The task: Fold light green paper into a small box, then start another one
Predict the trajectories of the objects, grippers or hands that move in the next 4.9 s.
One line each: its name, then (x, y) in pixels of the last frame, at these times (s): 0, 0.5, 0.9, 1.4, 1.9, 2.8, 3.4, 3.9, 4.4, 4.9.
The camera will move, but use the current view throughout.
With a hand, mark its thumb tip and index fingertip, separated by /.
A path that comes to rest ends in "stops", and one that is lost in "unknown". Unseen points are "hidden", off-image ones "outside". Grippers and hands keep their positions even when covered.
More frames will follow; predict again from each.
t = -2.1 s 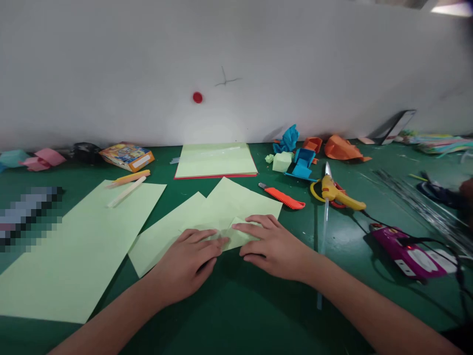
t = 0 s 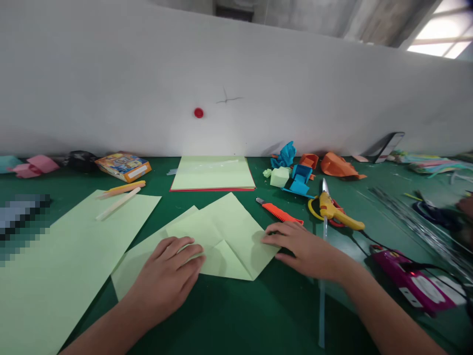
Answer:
left hand: (196, 263)/(207, 262) (212, 297)/(231, 281) (214, 310)/(235, 291) (211, 302)/(231, 297) (212, 309)/(238, 300) (208, 312)/(238, 303) (213, 316)/(239, 304) (211, 312)/(238, 302) stops
right hand: (279, 258)/(261, 244) (263, 262)/(261, 264) (247, 272)/(234, 255) (236, 253)/(227, 244) (234, 249)/(227, 241) (238, 245)/(228, 241) (247, 260)/(228, 253) (261, 298)/(242, 294) (257, 297)/(240, 293) (281, 253)/(268, 256)

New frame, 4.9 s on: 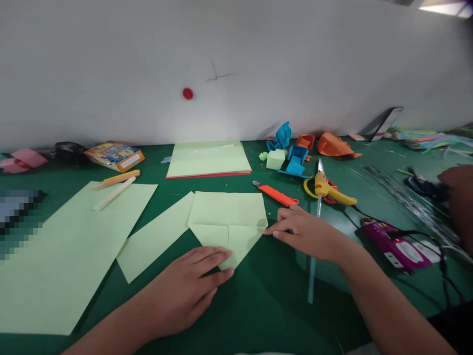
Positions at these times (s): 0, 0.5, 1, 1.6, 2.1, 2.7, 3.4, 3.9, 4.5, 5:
light green folded paper square: (228, 225) (228, 226) (229, 229) (231, 227) (231, 233) stops
left hand: (210, 283)/(236, 274) (210, 283)/(233, 276) (209, 281)/(223, 279) (196, 266)/(211, 265) (194, 255)/(205, 249) (209, 274)/(221, 252) (217, 310)/(238, 270) (217, 322)/(243, 282) (217, 331)/(244, 289) (217, 322)/(242, 287)
right hand: (275, 230)/(263, 234) (277, 223)/(269, 225) (279, 221)/(265, 204) (281, 219)/(266, 219) (268, 248)/(261, 254) (245, 250)/(230, 240) (251, 245)/(249, 247) (249, 244)/(248, 246) (249, 244)/(247, 246) (246, 258)/(243, 258)

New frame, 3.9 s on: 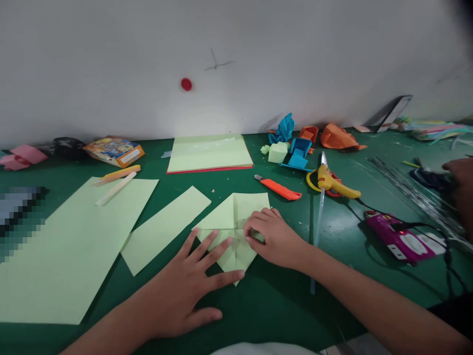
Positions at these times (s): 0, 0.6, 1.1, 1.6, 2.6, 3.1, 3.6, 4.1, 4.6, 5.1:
right hand: (251, 237)/(250, 239) (251, 236)/(249, 238) (248, 250)/(245, 251) (254, 282)/(244, 279) (258, 276)/(250, 277) (264, 259)/(260, 264) (273, 244)/(272, 252) (275, 234)/(275, 240) (276, 229)/(278, 236) (278, 228)/(278, 235)

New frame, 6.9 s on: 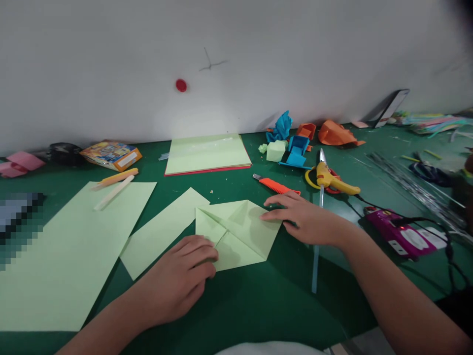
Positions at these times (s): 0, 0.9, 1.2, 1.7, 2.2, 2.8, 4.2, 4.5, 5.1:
light green folded paper square: (234, 234) (232, 229) (233, 230) (234, 248) (234, 246) (235, 245) (236, 241) stops
left hand: (204, 274)/(213, 281) (202, 261)/(211, 266) (195, 254)/(208, 258) (206, 265)/(217, 261) (208, 270)/(220, 262) (212, 284)/(226, 266) (215, 328)/(247, 294) (213, 326)/(246, 294) (214, 324)/(247, 293)
right hand: (287, 222)/(261, 220) (279, 223)/(267, 228) (274, 235)/(270, 240) (259, 284)/(249, 291) (250, 260)/(244, 265) (242, 250)/(230, 239) (255, 224)/(247, 216) (269, 222)/(257, 222) (270, 269)/(265, 274)

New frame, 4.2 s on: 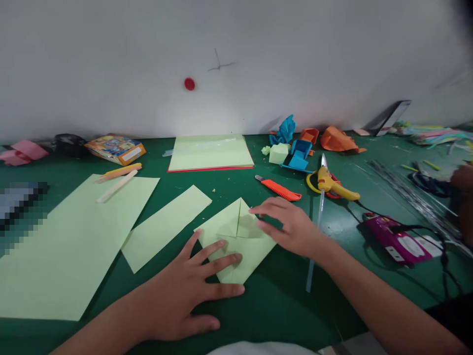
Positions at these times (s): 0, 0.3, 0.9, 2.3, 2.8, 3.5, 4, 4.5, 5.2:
light green folded paper square: (236, 239) (237, 238) (237, 238) (238, 237) (233, 242) (230, 239) (238, 228) (237, 225) (235, 231)
left hand: (213, 322)/(246, 291) (211, 321)/(245, 290) (212, 318)/(246, 290) (212, 315)/(242, 291) (213, 275)/(226, 272) (214, 281)/(235, 276) (212, 264)/(229, 244) (203, 251)/(225, 247) (207, 254)/(227, 251)
right hand: (257, 223)/(249, 215) (271, 221)/(259, 220) (270, 267)/(265, 272) (271, 238)/(265, 241) (252, 253)/(234, 231) (250, 253)/(234, 240) (255, 240)/(241, 228) (255, 251)/(241, 239) (257, 276)/(237, 253)

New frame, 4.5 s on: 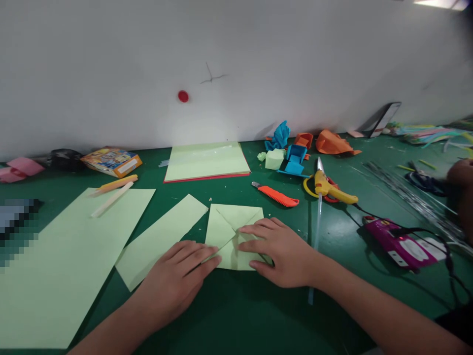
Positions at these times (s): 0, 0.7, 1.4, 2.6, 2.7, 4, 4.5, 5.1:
light green folded paper square: (235, 236) (232, 243) (226, 241) stops
left hand: (200, 266)/(222, 260) (204, 268)/(225, 264) (199, 265)/(212, 256) (200, 255)/(209, 244) (200, 255)/(209, 246) (222, 312)/(230, 261) (224, 330)/(228, 260) (213, 294)/(225, 263)
right hand: (254, 263)/(240, 250) (257, 291)/(235, 266) (251, 261)/(242, 257) (260, 246)/(246, 251) (258, 248)/(246, 252) (251, 250)/(249, 253) (233, 277)/(224, 263) (264, 258)/(260, 266)

